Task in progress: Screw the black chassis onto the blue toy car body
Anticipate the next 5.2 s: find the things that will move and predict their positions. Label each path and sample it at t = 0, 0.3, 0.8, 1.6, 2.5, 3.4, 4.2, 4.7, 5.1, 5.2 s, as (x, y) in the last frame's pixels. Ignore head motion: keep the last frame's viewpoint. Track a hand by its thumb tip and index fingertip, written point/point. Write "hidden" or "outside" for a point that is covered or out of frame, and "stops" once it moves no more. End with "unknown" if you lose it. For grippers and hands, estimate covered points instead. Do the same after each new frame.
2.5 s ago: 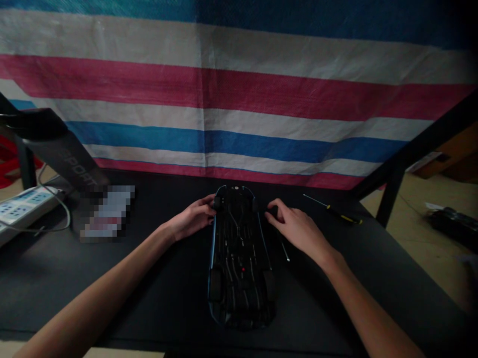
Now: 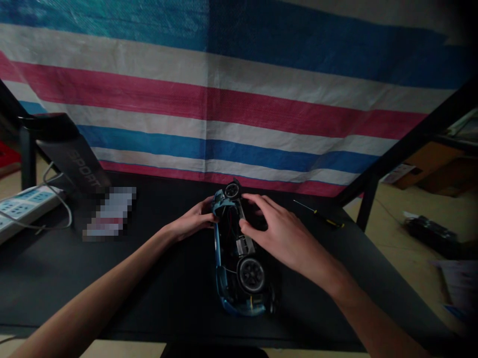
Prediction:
black toy car chassis: (248, 249) (282, 244) (280, 242) (278, 245) (278, 245) (278, 244) (284, 247) (283, 247) stops
blue toy car body: (226, 254) (236, 250) (229, 246) stops
left hand: (221, 220)/(226, 198) (218, 218)/(224, 195) (212, 214)/(221, 192) (213, 212)/(219, 189) (213, 212)/(220, 189) stops
right hand: (243, 221)/(241, 195) (276, 214)/(268, 210) (292, 221)/(287, 215) (289, 227)/(280, 218) (287, 224)/(279, 219) (287, 224)/(279, 218) (291, 227)/(285, 219) unknown

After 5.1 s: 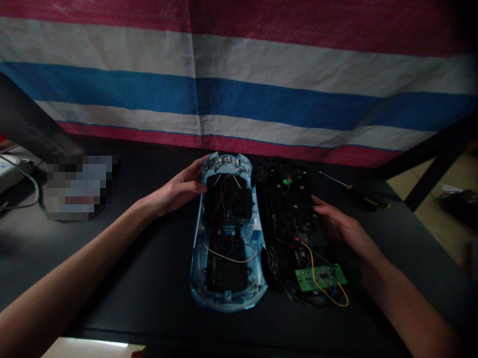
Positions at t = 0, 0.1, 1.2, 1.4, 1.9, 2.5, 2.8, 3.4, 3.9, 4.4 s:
black toy car chassis: (294, 229) (293, 229) (292, 229) (292, 229) (292, 229) (292, 229) (293, 229) (328, 223) (320, 223) (289, 219)

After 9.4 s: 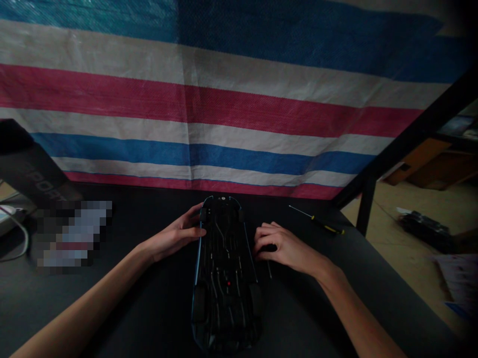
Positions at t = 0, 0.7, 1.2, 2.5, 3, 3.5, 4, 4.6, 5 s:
black-handled screwdriver: (267, 252) (267, 252) (267, 252) (267, 252) (267, 252) (263, 239) (270, 226) stops
right hand: (254, 259)/(255, 260) (248, 241)/(248, 244) (247, 246)/(244, 246) (246, 246)/(247, 244) (255, 233)/(253, 231) (258, 229)/(256, 222) (273, 227)/(280, 212) (272, 231)/(280, 217) (273, 234)/(278, 221)

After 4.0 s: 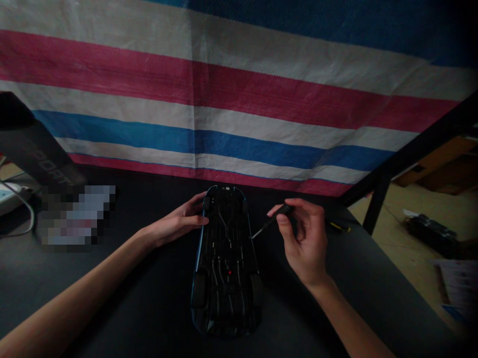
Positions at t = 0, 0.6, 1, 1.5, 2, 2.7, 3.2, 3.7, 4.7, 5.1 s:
black-handled screwdriver: (275, 218) (274, 218) (275, 220) (278, 231) stops
right hand: (278, 219)/(287, 204) (276, 223)/(287, 209) (278, 226)/(284, 212) (271, 229)/(279, 222) (278, 230)/(275, 222) (284, 231)/(274, 222) (282, 230)/(274, 219) (279, 225)/(276, 218) (279, 228)/(274, 217) (274, 226)/(273, 214)

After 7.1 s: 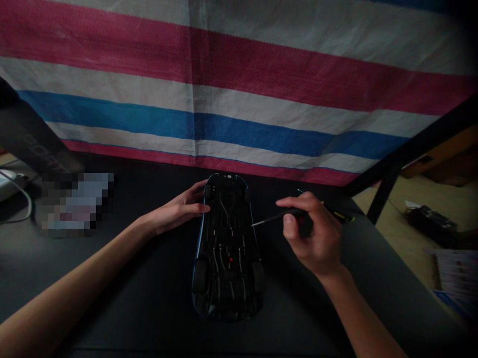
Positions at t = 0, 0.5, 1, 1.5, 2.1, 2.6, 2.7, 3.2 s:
right hand: (285, 216)/(279, 208) (282, 219)/(278, 206) (285, 217)/(274, 205) (278, 208)/(272, 208) (277, 210)/(267, 199) (268, 206)/(259, 197) stops

